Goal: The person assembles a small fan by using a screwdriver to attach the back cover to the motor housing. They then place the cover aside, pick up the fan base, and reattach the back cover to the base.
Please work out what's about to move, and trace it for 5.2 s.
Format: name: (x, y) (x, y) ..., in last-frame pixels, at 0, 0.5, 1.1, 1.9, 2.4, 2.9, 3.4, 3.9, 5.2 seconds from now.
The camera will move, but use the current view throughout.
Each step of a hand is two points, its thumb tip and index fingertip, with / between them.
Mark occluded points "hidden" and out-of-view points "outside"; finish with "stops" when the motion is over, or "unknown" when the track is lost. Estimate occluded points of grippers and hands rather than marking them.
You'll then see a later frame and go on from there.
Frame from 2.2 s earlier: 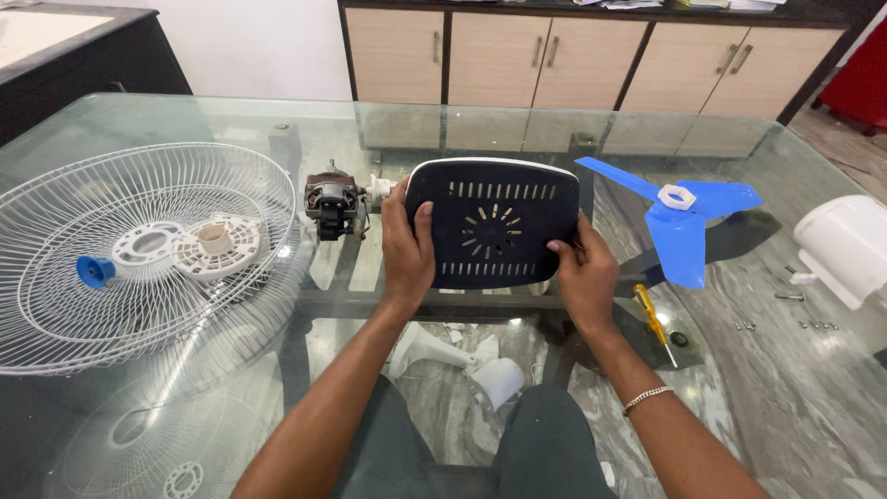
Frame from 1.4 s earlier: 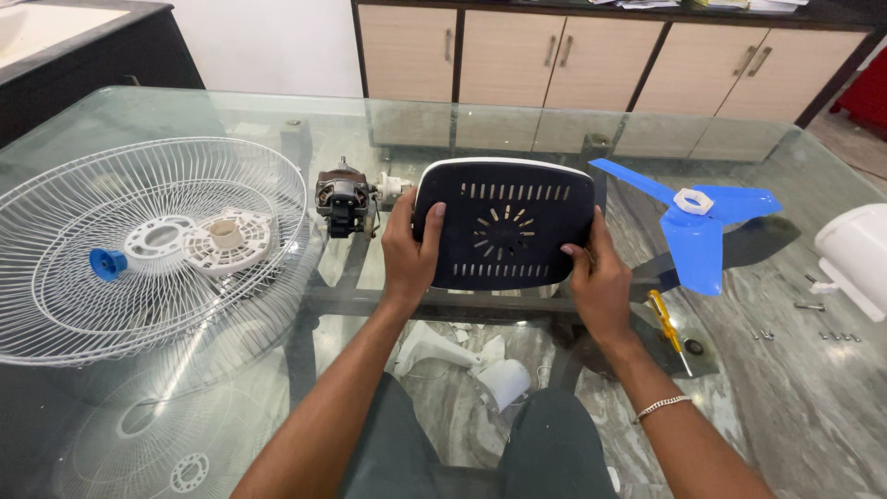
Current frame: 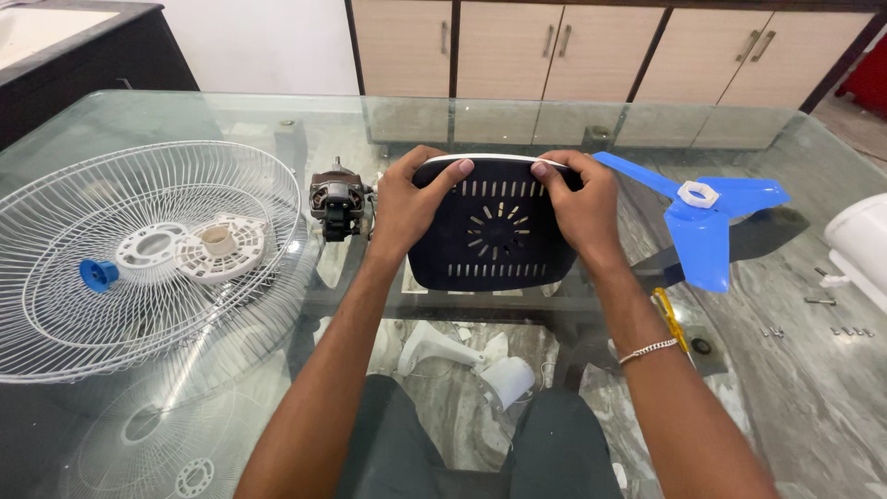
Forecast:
left hand: (468, 162)/(454, 165) (446, 231)/(404, 185) (467, 284)/(405, 201) (427, 262)/(413, 232) (412, 237)/(418, 232) (417, 203)/(421, 186) (424, 190)/(413, 161) (445, 185)/(432, 149) (532, 280)/(536, 255)
right hand: (539, 165)/(543, 163) (544, 252)/(576, 204) (524, 277)/(574, 217) (549, 265)/(553, 234) (568, 234)/(556, 231) (581, 198)/(559, 196) (571, 191)/(566, 175) (554, 194)/(570, 164) (752, 261)/(758, 257)

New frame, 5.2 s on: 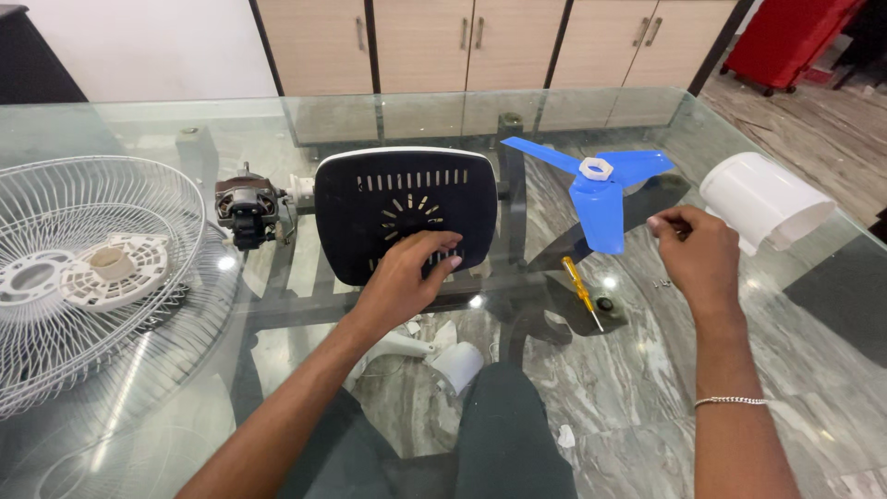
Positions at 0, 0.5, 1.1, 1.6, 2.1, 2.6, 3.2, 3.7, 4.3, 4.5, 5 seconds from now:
white fan base with black vented cover: (405, 216) (413, 215) (413, 214) (413, 214) (413, 214) (422, 210) (432, 206) (436, 209) (441, 209) stops
left hand: (458, 262)/(459, 237) (452, 245)/(453, 222) (398, 188)/(399, 174) (336, 146)/(344, 139) (359, 186)/(310, 111) (381, 199)/(336, 142) (385, 213)/(344, 157) (400, 216)/(362, 155) (406, 219)/(369, 156) stops
right hand: (653, 222)/(659, 217) (680, 269)/(688, 266) (663, 277)/(675, 281) (669, 275)/(679, 280) (684, 235)/(688, 239) (452, 168)/(459, 159) (399, 188)/(390, 177) (395, 180)/(394, 169) stops

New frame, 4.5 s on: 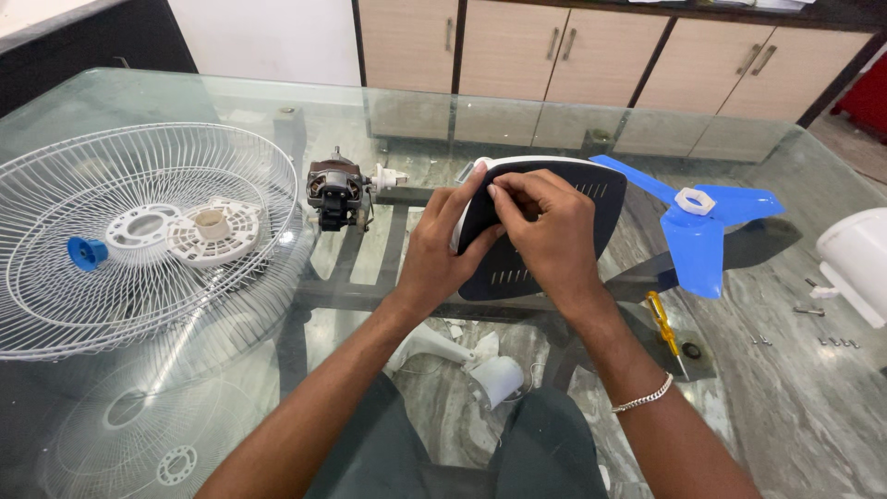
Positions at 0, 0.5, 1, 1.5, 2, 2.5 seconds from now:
yellow screwdriver: (665, 330) (665, 330) (665, 330) (665, 330) (670, 324) (631, 228)
left hand: (499, 230)/(480, 163) (498, 232)/(476, 166) (495, 234)/(463, 168) (492, 233)/(462, 167) (491, 231)/(461, 163) (491, 230)/(460, 156)
right hand: (495, 188)/(498, 178) (500, 193)/(497, 176) (594, 227)/(596, 215) (672, 293)/(684, 290) (646, 305)/(668, 301) (631, 222)/(649, 204)

